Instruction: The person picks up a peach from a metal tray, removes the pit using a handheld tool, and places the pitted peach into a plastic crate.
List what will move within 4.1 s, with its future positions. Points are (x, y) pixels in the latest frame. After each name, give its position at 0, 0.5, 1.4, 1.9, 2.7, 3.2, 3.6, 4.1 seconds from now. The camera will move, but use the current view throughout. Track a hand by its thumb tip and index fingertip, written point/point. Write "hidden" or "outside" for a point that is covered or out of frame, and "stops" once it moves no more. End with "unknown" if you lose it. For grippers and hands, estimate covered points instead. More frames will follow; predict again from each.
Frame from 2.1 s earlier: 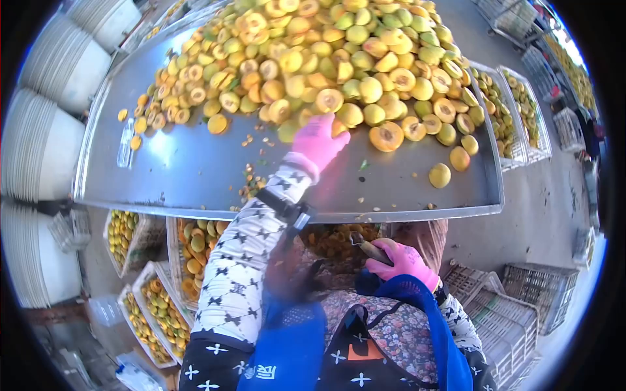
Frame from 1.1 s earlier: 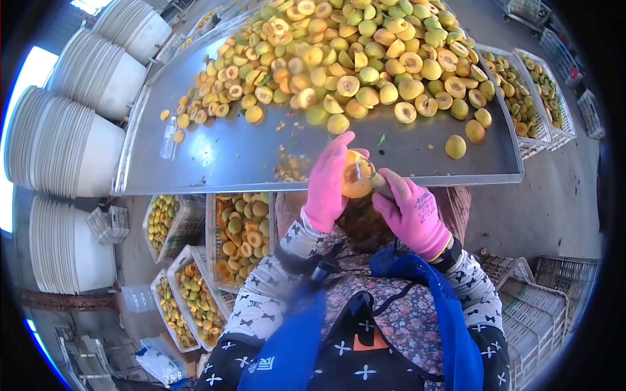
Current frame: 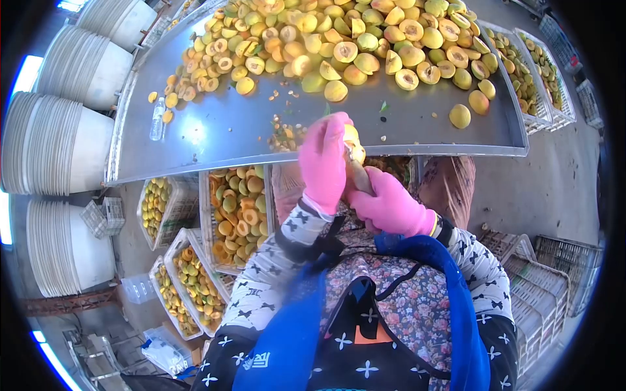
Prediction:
metal pitting tool with handle: (359, 176) (368, 178) (398, 194) (372, 194) (363, 190) (402, 163) (383, 151) (372, 176)
large orange-yellow peach half: (350, 149) (357, 151) (295, 172) hidden hidden hidden hidden hidden
yellow peach half: (335, 91) (335, 91) (335, 91) (335, 91) (335, 91) (343, 97) (362, 141) (361, 150)
left hand: (334, 124)/(342, 120) (344, 124)/(354, 120) (274, 150)/(300, 150) (238, 177)/(225, 172) (256, 126)/(251, 117) (339, 85)/(347, 80) (347, 112)/(374, 112) (350, 128)/(364, 126)
right hand: (350, 196)/(357, 194) (360, 200)/(360, 200) (397, 202)/(397, 197) (372, 207)/(374, 200) (363, 203)/(369, 192) (398, 182)/(399, 166) (383, 168)/(388, 145) (367, 199)/(373, 187)

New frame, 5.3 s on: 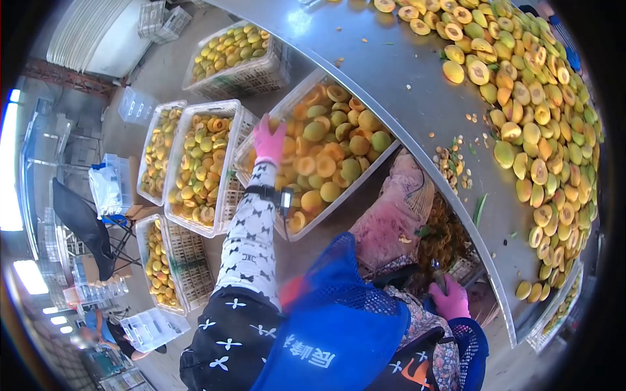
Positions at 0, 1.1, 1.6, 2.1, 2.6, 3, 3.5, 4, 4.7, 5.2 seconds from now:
metal pitting tool with handle: (439, 277) (470, 293) (509, 290) (490, 308) (495, 304) (483, 308) (481, 315) (478, 323) (459, 323) (480, 306)
golden peach half: (453, 71) (478, 96) (513, 274) (499, 290) (508, 300) (508, 298) (496, 295) (496, 300) (485, 291) (289, 163)
left hand: (280, 127)/(267, 117) (484, 100)/(479, 85) (529, 250)/(528, 251) (514, 272)/(517, 258) (525, 289)/(523, 277) (524, 281)/(521, 277) (515, 281)/(505, 281) (512, 293)/(502, 291) (507, 276)/(489, 293) (293, 164)/(294, 145)
right hand: (432, 288)/(442, 277) (463, 307)/(469, 292) (496, 299)/(514, 288) (469, 320)/(482, 312) (482, 312)/(495, 304) (466, 318)/(469, 315) (465, 331)/(463, 320) (464, 335)/(462, 327) (444, 342)/(442, 335) (474, 314)/(481, 305)

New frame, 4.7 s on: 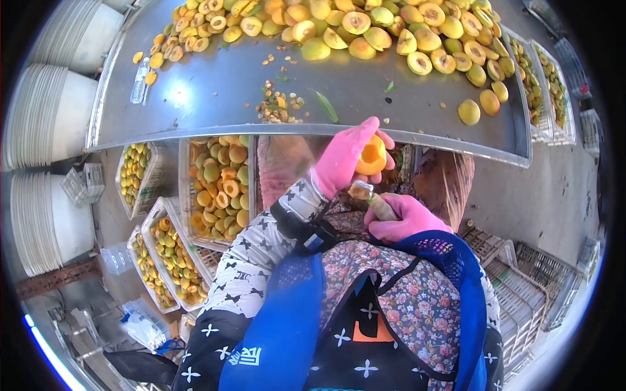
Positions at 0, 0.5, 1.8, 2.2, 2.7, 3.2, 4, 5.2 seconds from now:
metal pitting tool with handle: (377, 203) (417, 167) (403, 156) (408, 138) (376, 145) (359, 164) (362, 175) (350, 181)
golden peach half: (370, 155) (191, 208) hidden hidden hidden hidden hidden hidden
yellow-green peach half: (315, 50) (315, 50) (318, 51) (332, 81) (347, 128) (344, 135) (356, 140) hidden
left hand: (373, 122)/(387, 152) (192, 206)/(186, 195) (320, 60)/(310, 36) (316, 58)/(340, 54) (351, 112)/(358, 93) (323, 97)/(350, 102) (351, 100)/(371, 123) (232, 232)/(225, 227)
right hand: (377, 232)/(373, 226) (418, 179)/(420, 165) (401, 174)/(407, 152) (406, 159)/(411, 133) (373, 164)/(383, 140) (355, 182)/(364, 171) (357, 201)/(354, 196) (350, 193)/(354, 185)

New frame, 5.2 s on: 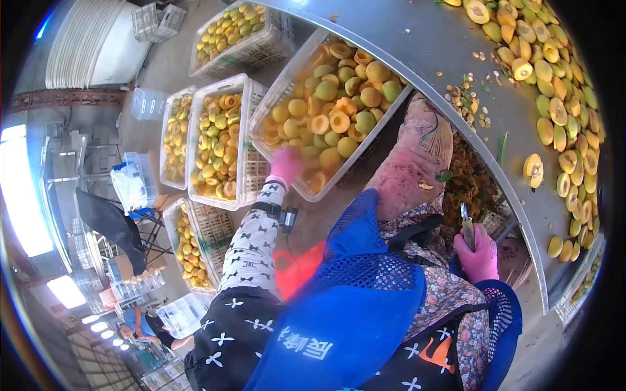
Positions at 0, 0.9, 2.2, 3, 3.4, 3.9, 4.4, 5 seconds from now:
metal pitting tool with handle: (468, 228) (504, 278) (523, 253) (510, 278) (490, 251) (493, 232) (491, 232) (520, 272)
yellow peach half: (533, 170) (537, 184) (525, 233) (520, 247) (445, 159) hidden hidden hidden
left hand: (301, 162)/(296, 152) (540, 195)/(542, 173) (551, 219)/(554, 215) (556, 231)/(542, 247) (469, 138)/(474, 148) (277, 126)/(265, 119) (291, 110)/(283, 105) (555, 156)/(555, 117)
right hand: (461, 239)/(466, 233) (495, 285)/(504, 276) (512, 261)/(525, 260) (491, 298)/(488, 293) (488, 256)/(497, 249) (486, 245)/(494, 231) (484, 246)/(495, 229) (510, 283)/(523, 267)

